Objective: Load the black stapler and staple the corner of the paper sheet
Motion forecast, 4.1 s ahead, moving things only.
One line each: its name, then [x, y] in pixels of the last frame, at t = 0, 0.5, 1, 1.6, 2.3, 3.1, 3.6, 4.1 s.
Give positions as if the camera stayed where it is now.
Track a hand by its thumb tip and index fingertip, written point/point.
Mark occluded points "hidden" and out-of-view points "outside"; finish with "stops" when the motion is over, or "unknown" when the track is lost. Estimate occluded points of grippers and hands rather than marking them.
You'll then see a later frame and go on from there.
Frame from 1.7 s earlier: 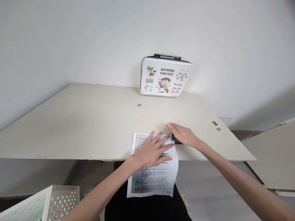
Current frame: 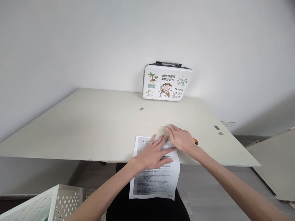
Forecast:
black stapler: [188, 142] [180, 142] [182, 141] [189, 136] [197, 132] [203, 135] [164, 136] [161, 136]
printed paper sheet: [155, 168] [149, 168] [143, 165] [150, 154] [167, 141] [198, 128] stops
left hand: [173, 162]/[178, 149] [164, 157]/[169, 147] [153, 153]/[156, 143] [140, 143]/[145, 132] [156, 144]/[156, 128] [167, 138]/[166, 127] [142, 139]/[144, 135] [134, 133]/[133, 129]
right hand: [170, 130]/[166, 128] [186, 132]/[182, 138] [186, 141]/[183, 139] [190, 137]/[189, 137] [200, 132]/[197, 133] [205, 134]/[203, 135] [165, 137]/[165, 135] [172, 132]/[165, 130]

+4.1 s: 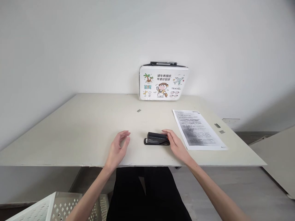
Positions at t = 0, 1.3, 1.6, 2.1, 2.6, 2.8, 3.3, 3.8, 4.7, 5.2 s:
black stapler: [157, 139] [159, 147] [158, 141] [141, 117] [134, 111] stops
long staple strip: hidden [131, 143] [127, 140] [120, 136] [122, 138] [127, 139] [213, 129] [217, 131] [229, 135] [229, 135]
left hand: [129, 137]/[129, 133] [134, 136]/[137, 134] [143, 142]/[146, 134] [121, 130]/[122, 128] [117, 130]/[125, 126] [124, 129]/[132, 126] [136, 138]/[137, 139] [132, 137]/[132, 139] [127, 135]/[128, 138] [127, 135]/[128, 137]
right hand: [168, 133]/[162, 131] [174, 151]/[162, 149] [169, 146]/[161, 140] [141, 120]/[143, 117] [129, 125]/[129, 121] [127, 142]/[125, 137] [213, 131]/[213, 128] [215, 135]/[213, 133] [184, 141]/[187, 149] [184, 141]/[192, 153]

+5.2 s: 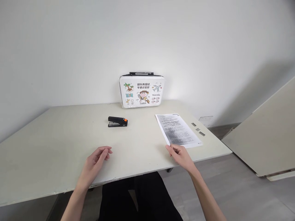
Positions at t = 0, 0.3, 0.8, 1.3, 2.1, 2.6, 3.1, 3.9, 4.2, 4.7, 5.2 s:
black stapler: [118, 122] [118, 122] [118, 122] [118, 122] [118, 122] [118, 122] [118, 122] [116, 124] [118, 125] [145, 128] [157, 138]
printed paper sheet: [177, 130] [177, 130] [177, 130] [175, 130] [158, 149] [120, 168] [111, 166] [112, 168] [111, 167] [110, 161] [105, 155]
left hand: [109, 149]/[111, 151] [108, 150]/[110, 151] [108, 150]/[110, 152] [108, 150]/[110, 151] [112, 152]/[115, 150] [113, 153]/[113, 145] [101, 153]/[101, 142] [100, 153]/[98, 142] [101, 153]/[98, 142] [99, 149]/[96, 139] [97, 144]/[94, 134]
right hand: [167, 146]/[175, 156] [167, 145]/[174, 156] [168, 144]/[173, 153] [175, 126]/[176, 119] [156, 143]/[155, 132] [118, 157]/[125, 143] [108, 156]/[116, 143] [117, 135]/[117, 124] [121, 126]/[123, 123] [147, 130]/[148, 128] [162, 140]/[161, 137]

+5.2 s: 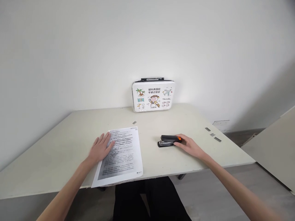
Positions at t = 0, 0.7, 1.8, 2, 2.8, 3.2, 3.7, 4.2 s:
printed paper sheet: [120, 154] [115, 154] [113, 154] [114, 154] [118, 151] stops
left hand: [113, 143]/[110, 134] [108, 144]/[107, 134] [107, 143]/[106, 134] [107, 143]/[107, 133] [162, 144]/[162, 141] [165, 141]/[162, 141] [155, 143]/[153, 142] [137, 122]/[135, 119]
right hand: [175, 142]/[173, 139] [177, 142]/[175, 138] [177, 142]/[175, 138] [177, 141]/[175, 138] [182, 133]/[176, 136] [181, 133]/[176, 135] [176, 141]/[175, 136] [176, 140]/[175, 136]

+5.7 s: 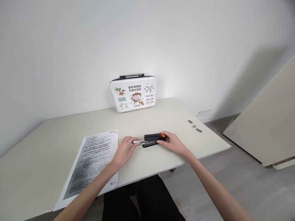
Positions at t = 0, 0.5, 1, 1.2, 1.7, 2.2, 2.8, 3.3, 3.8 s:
printed paper sheet: [92, 165] [92, 165] [92, 165] [92, 165] [92, 165] [92, 165] [96, 163] [107, 171] [111, 181]
left hand: [139, 142]/[140, 142] [139, 143]/[141, 143] [140, 143]/[140, 144] [141, 144]/[142, 144] [139, 155]/[140, 150] [149, 152]/[148, 148] [112, 130]/[109, 129] [123, 137]/[121, 136] [131, 142]/[130, 142]

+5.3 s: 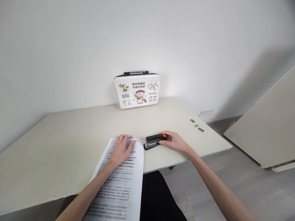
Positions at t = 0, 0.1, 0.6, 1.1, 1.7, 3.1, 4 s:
printed paper sheet: [118, 178] [119, 178] [120, 180] [127, 183] [126, 186] hidden [128, 186]
left hand: [134, 141]/[134, 140] [134, 142]/[133, 140] [135, 144]/[133, 141] [137, 145]/[135, 140] [141, 159]/[145, 150] unknown
right hand: [160, 142]/[158, 137] [160, 142]/[158, 137] [160, 141]/[158, 137] [160, 142]/[159, 137] [160, 143]/[158, 138] [140, 131]/[143, 137] [142, 132]/[143, 137]

